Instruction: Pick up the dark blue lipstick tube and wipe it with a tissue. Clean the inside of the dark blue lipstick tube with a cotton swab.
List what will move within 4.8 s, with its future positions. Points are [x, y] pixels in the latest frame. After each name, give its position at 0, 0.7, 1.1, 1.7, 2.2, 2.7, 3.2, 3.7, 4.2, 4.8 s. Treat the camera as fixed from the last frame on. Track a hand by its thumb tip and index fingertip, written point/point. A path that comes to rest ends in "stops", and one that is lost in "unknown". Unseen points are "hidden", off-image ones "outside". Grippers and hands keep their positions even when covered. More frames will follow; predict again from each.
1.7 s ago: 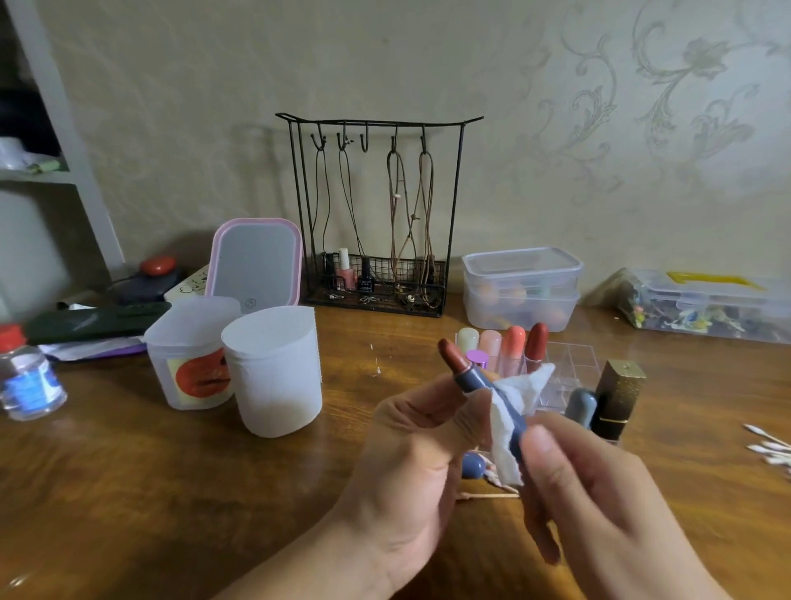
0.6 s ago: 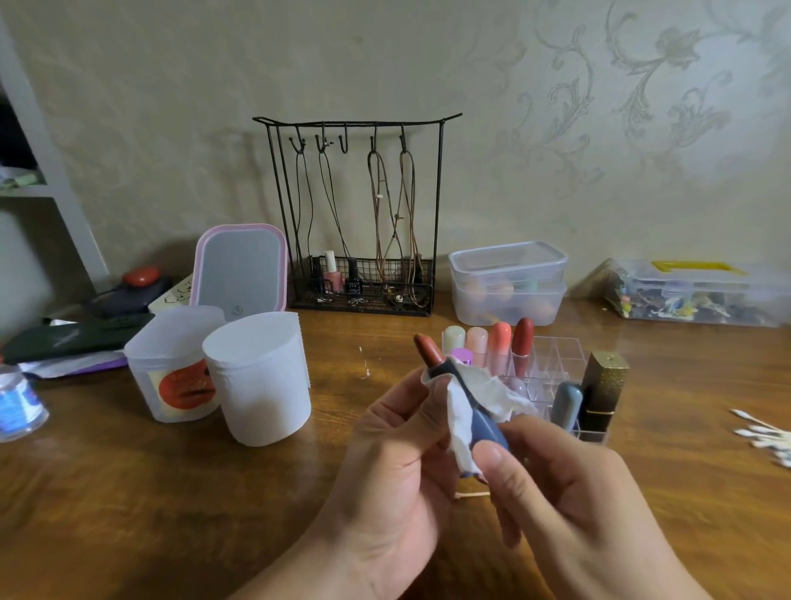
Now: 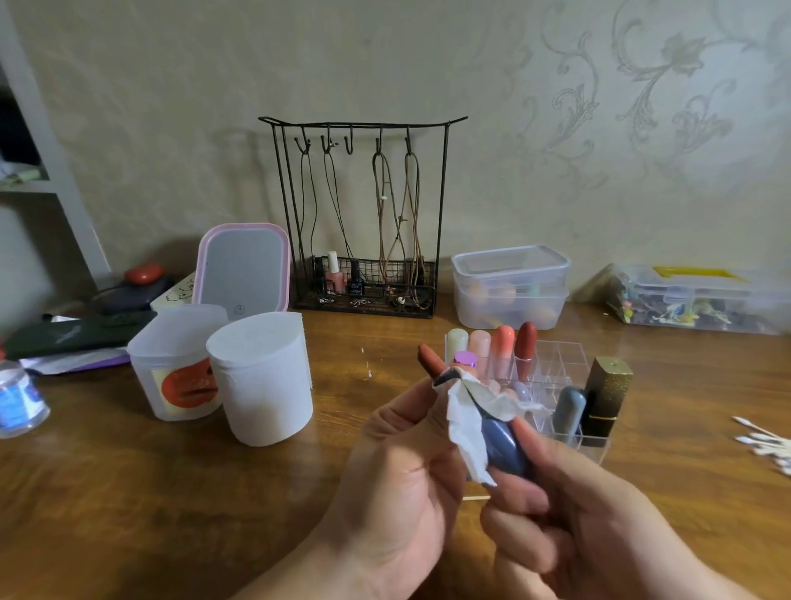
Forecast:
dark blue lipstick tube: [487, 426] [490, 431] [481, 418] [501, 398] [507, 386] [495, 390] [463, 374] [562, 441] [561, 449] [534, 436]
white tissue: [470, 419] [467, 420] [470, 412] [456, 404] [513, 451] [512, 472] [477, 450] [560, 535] [556, 542] [526, 531]
left hand: [501, 422]/[507, 374] [505, 461]/[509, 383] [491, 401]/[495, 382] [445, 381]/[470, 363] [543, 417]/[545, 403] [507, 429]/[554, 434] [476, 402]/[505, 392] [606, 500]/[572, 457] [600, 505]/[574, 466] [559, 449]/[572, 478]
right hand: [491, 413]/[485, 462] [538, 456]/[459, 446] [513, 464]/[477, 422] [505, 430]/[480, 440] [530, 391]/[508, 486] [507, 427]/[470, 483] [706, 335]/[700, 352] outside/[781, 434] [790, 433]/[779, 435] outside/[761, 387]

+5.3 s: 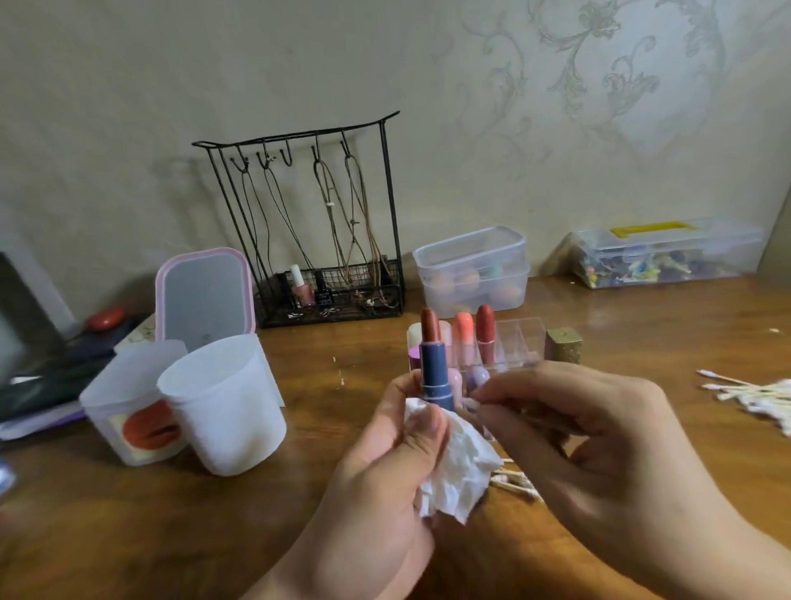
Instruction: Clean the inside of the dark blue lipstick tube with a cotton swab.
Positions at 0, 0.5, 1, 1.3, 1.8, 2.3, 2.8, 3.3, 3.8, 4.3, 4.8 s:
dark blue lipstick tube: [435, 380] [458, 391] [471, 401] [463, 397] [466, 400] [448, 400] [466, 399] [460, 399] [460, 398] [470, 398] [470, 404]
white tissue: [459, 470] [475, 491] [486, 501] [480, 499] [477, 489] [477, 498] [475, 493] [471, 493] [466, 500] [466, 487] [468, 496]
cotton swab: [507, 416] [512, 414] [546, 397] [519, 413] [509, 409] [498, 422] [530, 395] [523, 400] [500, 420] [511, 405] [511, 401]
left hand: [454, 422]/[470, 401] [472, 431]/[490, 384] [484, 446]/[506, 401] [495, 432]/[504, 404] [510, 427]/[510, 406] [499, 446]/[508, 388] [489, 418]/[501, 416] [509, 473]/[511, 409] [490, 456]/[510, 416] [475, 433]/[495, 427] [507, 435]/[499, 435]
right hand: [477, 416]/[471, 409] [484, 410]/[477, 404] [507, 382]/[498, 377] [488, 404]/[485, 398] [481, 412]/[488, 410] [473, 420]/[479, 421] [498, 389]/[506, 385] [480, 404]/[492, 389] [472, 425]/[479, 413] [481, 411]/[489, 409] [483, 412]/[494, 411]

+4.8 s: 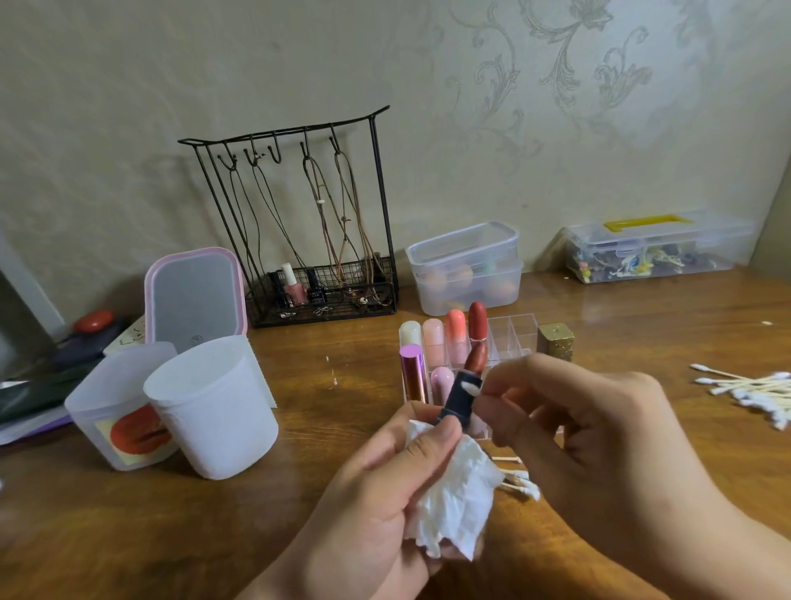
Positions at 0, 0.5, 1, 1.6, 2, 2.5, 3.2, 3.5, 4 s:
dark blue lipstick tube: [459, 405] [457, 404] [449, 405] [452, 400] [454, 397] [446, 401] [442, 392] [320, 331] [313, 373]
white tissue: [456, 499] [449, 492] [455, 500] [449, 485] [446, 477] [457, 506] [433, 476] [344, 400] [334, 424]
cotton swab: [501, 401] [511, 394] [499, 404] [502, 404] [503, 414] [506, 418] [515, 412] [506, 372] hidden
left hand: [496, 436]/[487, 436] [498, 455]/[490, 427] [472, 448]/[489, 423] unknown
right hand: [472, 413]/[483, 411] [485, 407]/[493, 408] [474, 417]/[485, 415] [480, 409]/[489, 407] [480, 416]/[485, 421] [480, 423]/[481, 430] [483, 413]/[487, 416] [497, 384]/[511, 404] [388, 465]/[394, 420]

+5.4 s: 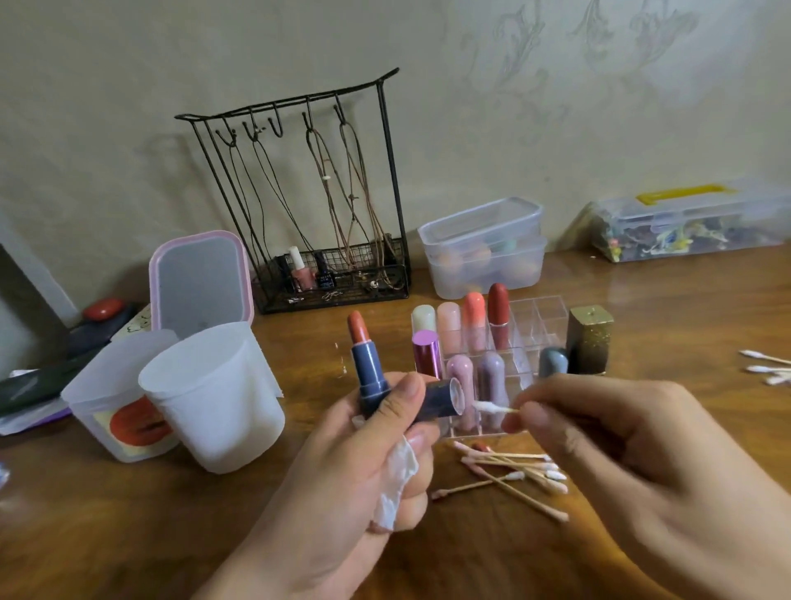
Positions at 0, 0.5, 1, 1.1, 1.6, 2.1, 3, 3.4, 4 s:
dark blue lipstick tube: [370, 375] [392, 384] [398, 394] [391, 391] [403, 397] [406, 399] [412, 403] [404, 397] [404, 399]
white tissue: [394, 480] [409, 493] [414, 500] [411, 496] [419, 503] [423, 507] [433, 514] [428, 507] [431, 503]
dark blue lipstick cap: [440, 400] [459, 429] [463, 436] [457, 436] [466, 440] [470, 447] [478, 456] [470, 445] [467, 449]
cotton swab: [517, 411] [526, 439] [504, 443] [493, 454] [502, 445] [501, 447] [506, 445] [505, 435] [500, 458]
left hand: [426, 387]/[446, 387] [448, 406]/[450, 413] [453, 407]/[449, 409] [449, 400]/[444, 406] [453, 406]/[449, 414] [452, 406]/[450, 417] [464, 414]/[452, 417] [458, 408]/[449, 413] [442, 414]/[434, 410]
right hand: [514, 419]/[517, 448] [501, 438]/[512, 479] [508, 457]/[512, 476] [500, 469]/[516, 492] [509, 456]/[520, 487] [502, 464]/[514, 491] [499, 460]/[522, 490] [500, 435]/[533, 482] [502, 456]/[523, 497]

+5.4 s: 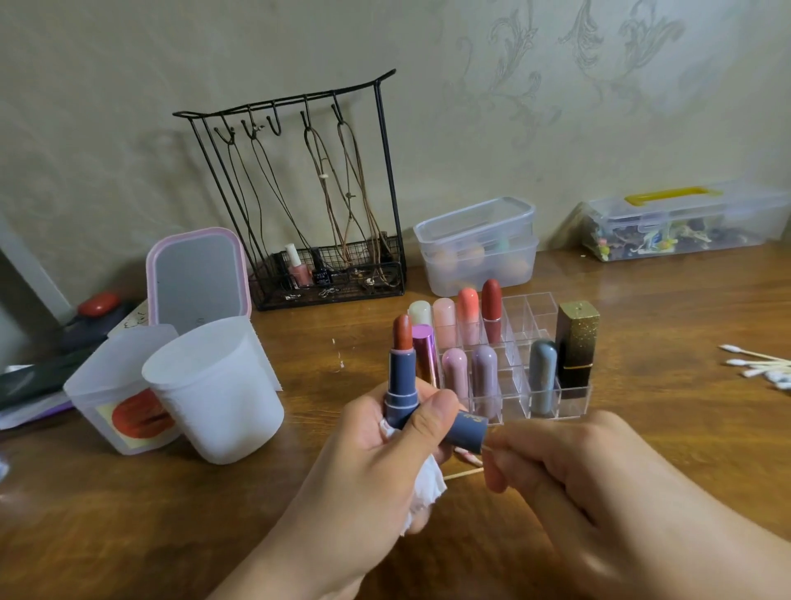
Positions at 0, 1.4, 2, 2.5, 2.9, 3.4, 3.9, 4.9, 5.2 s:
dark blue lipstick tube: [402, 384] [389, 379] [347, 353] [381, 372] [396, 382] [403, 385] stops
white tissue: [425, 485] [409, 477] [350, 450] [389, 472] [410, 481] [420, 479] [424, 481] stops
dark blue lipstick cap: [466, 432] [451, 426] [394, 378] [440, 414] [458, 430] stops
cotton swab: [492, 430] [479, 447] [483, 420] [487, 415] [487, 447] [493, 424] [490, 424] [488, 429] [485, 430]
left hand: [457, 397]/[453, 396] [436, 391]/[445, 385] [388, 349]/[414, 369] [431, 377]/[451, 400] [447, 404]/[441, 395] [454, 405]/[445, 394] [450, 402]/[445, 392] [452, 396]/[448, 385] [449, 397]/[446, 379]
right hand: [487, 466]/[497, 500] [486, 473]/[493, 493] [515, 436]/[473, 422] [512, 412]/[495, 415] [498, 484]/[521, 508] [493, 449]/[511, 476] [485, 441]/[513, 484] [476, 446]/[512, 488] [476, 453]/[514, 492]

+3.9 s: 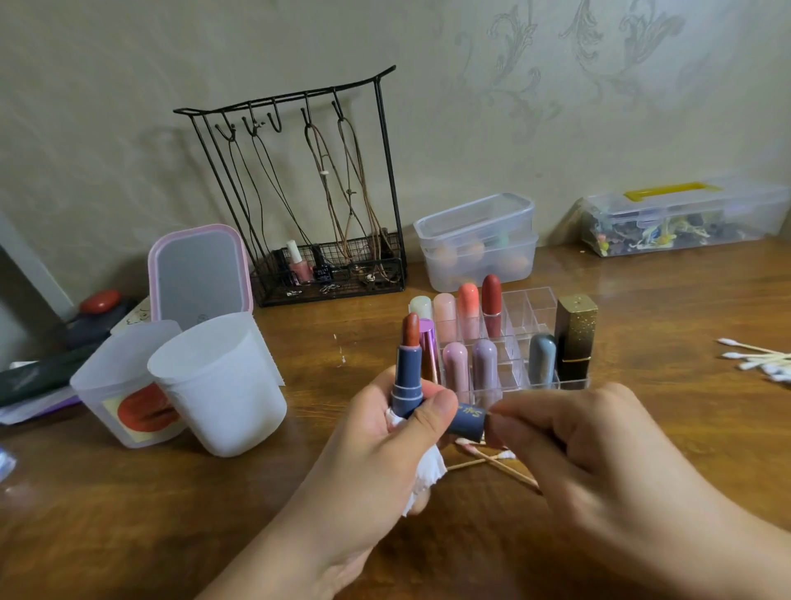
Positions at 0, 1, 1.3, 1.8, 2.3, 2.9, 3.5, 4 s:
dark blue lipstick tube: [408, 379] [407, 374] [406, 374] [402, 372] [400, 370] [376, 361] [355, 353] [369, 358]
white tissue: [426, 470] [429, 466] [428, 466] [423, 465] [421, 464] [399, 449] [359, 442] [377, 452]
dark blue lipstick cap: [466, 422] [467, 420] [464, 420] [462, 416] [461, 414] [436, 401] [401, 388] [422, 396]
cotton swab: [491, 414] [488, 420] [486, 421] [483, 420] [483, 421] [479, 422] [497, 431] [504, 437]
left hand: [451, 393]/[447, 384] [454, 387]/[449, 377] [450, 388]/[447, 372] [444, 383]/[445, 371] [443, 381]/[438, 372] [422, 372]/[419, 370] [391, 357]/[425, 376] [413, 365]/[445, 384]
right hand: [485, 432]/[513, 473] [476, 436]/[512, 476] [477, 443]/[514, 480] [478, 442]/[509, 477] [478, 443]/[505, 475] [488, 445]/[527, 476] [491, 450]/[486, 447] [509, 413]/[502, 397]

